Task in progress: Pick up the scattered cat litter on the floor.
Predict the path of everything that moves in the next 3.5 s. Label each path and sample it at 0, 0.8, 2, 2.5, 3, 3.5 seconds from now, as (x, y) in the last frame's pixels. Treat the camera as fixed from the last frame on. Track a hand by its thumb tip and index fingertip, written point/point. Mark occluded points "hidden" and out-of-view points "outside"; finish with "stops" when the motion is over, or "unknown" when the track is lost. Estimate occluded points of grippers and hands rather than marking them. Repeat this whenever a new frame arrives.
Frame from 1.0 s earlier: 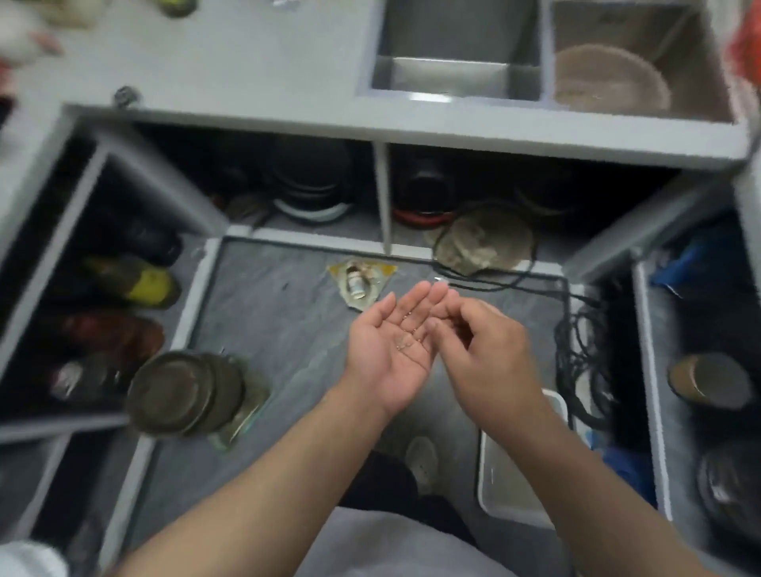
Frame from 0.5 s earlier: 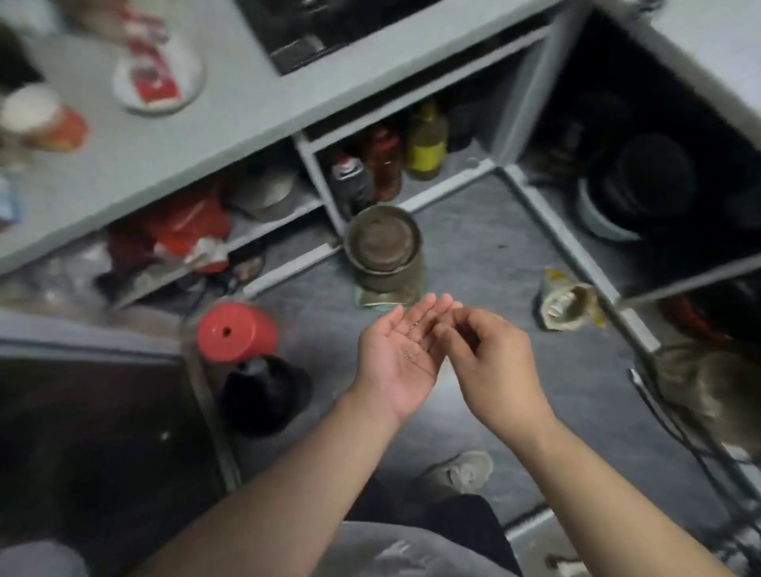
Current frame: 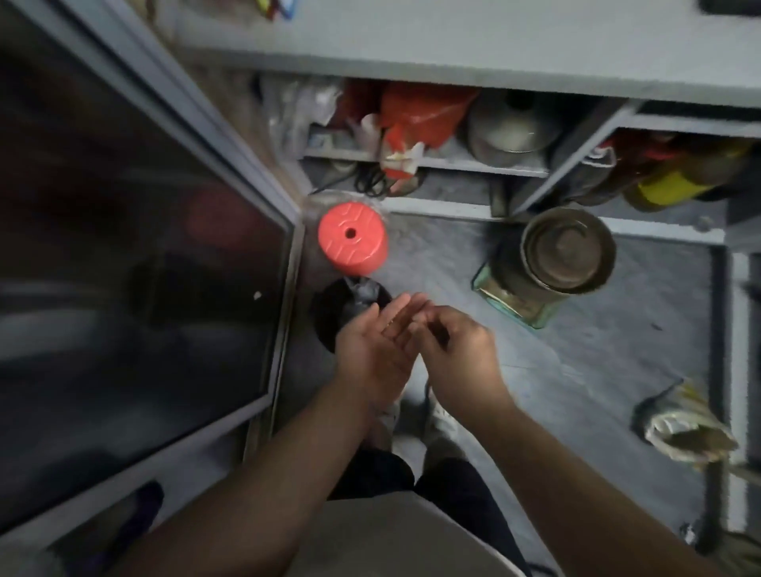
small bunch of cat litter granules: (388, 353) (347, 337) hidden hidden hidden hidden
left hand: (383, 309)/(416, 305) (336, 322)/(350, 312) (348, 312)/(351, 305) (364, 317)/(369, 310) (326, 310)/(341, 308) (368, 312)/(365, 297)
right hand: (418, 330)/(414, 336) (357, 315)/(352, 318) (376, 300)/(354, 317) (359, 296)/(345, 308) (340, 312)/(340, 322) (372, 294)/(348, 306)

